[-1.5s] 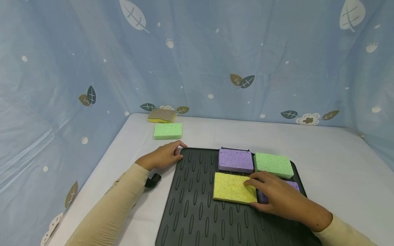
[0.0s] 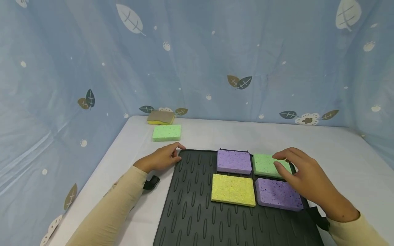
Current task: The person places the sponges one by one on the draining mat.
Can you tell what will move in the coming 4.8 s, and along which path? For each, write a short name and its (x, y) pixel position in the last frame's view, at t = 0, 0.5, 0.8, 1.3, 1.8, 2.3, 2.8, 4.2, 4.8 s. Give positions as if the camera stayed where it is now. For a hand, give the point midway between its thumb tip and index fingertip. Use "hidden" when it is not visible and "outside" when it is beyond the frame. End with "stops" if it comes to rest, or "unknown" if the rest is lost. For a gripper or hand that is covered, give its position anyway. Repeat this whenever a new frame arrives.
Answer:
left hand: (181, 155) (181, 155) (181, 155) (181, 155) (178, 150) (162, 135) (161, 136) (161, 141) (161, 141)
right hand: (275, 163) (298, 155) (298, 160) (296, 177) stops

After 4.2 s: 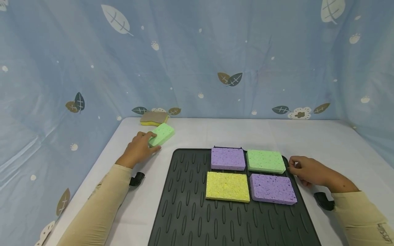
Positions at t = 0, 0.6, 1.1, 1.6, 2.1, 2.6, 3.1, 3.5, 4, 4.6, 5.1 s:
light green sponge: (161, 135) (162, 137) (167, 132) (174, 132) (183, 144) (187, 150) (190, 155) stops
left hand: (155, 141) (154, 142) (160, 140) (165, 139) (174, 149) (178, 153) (182, 158) (183, 160) (184, 160) (187, 155) (173, 128)

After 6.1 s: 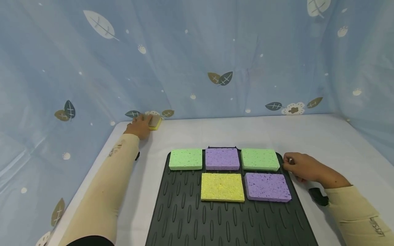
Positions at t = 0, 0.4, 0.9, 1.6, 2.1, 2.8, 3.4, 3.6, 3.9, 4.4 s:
brown-topped yellow scouring sponge: (148, 122) (148, 122) (149, 123) (147, 125) (146, 131) (145, 134) (152, 138) (154, 140) (157, 143) (165, 152)
left hand: (146, 120) (145, 119) (145, 120) (143, 125) (143, 131) (142, 133) (150, 139) (152, 142) (156, 144) (164, 152)

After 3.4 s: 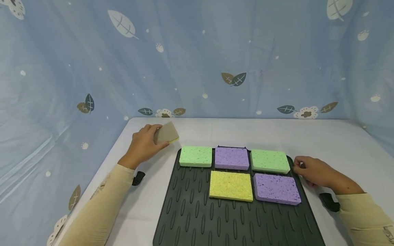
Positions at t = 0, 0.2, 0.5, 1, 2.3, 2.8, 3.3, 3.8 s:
brown-topped yellow scouring sponge: (165, 134) (167, 136) (170, 139) (178, 147) (189, 170) (192, 177) (193, 180) (194, 180)
left hand: (163, 135) (164, 138) (169, 140) (177, 147) (189, 174) (192, 180) (193, 182) (193, 183)

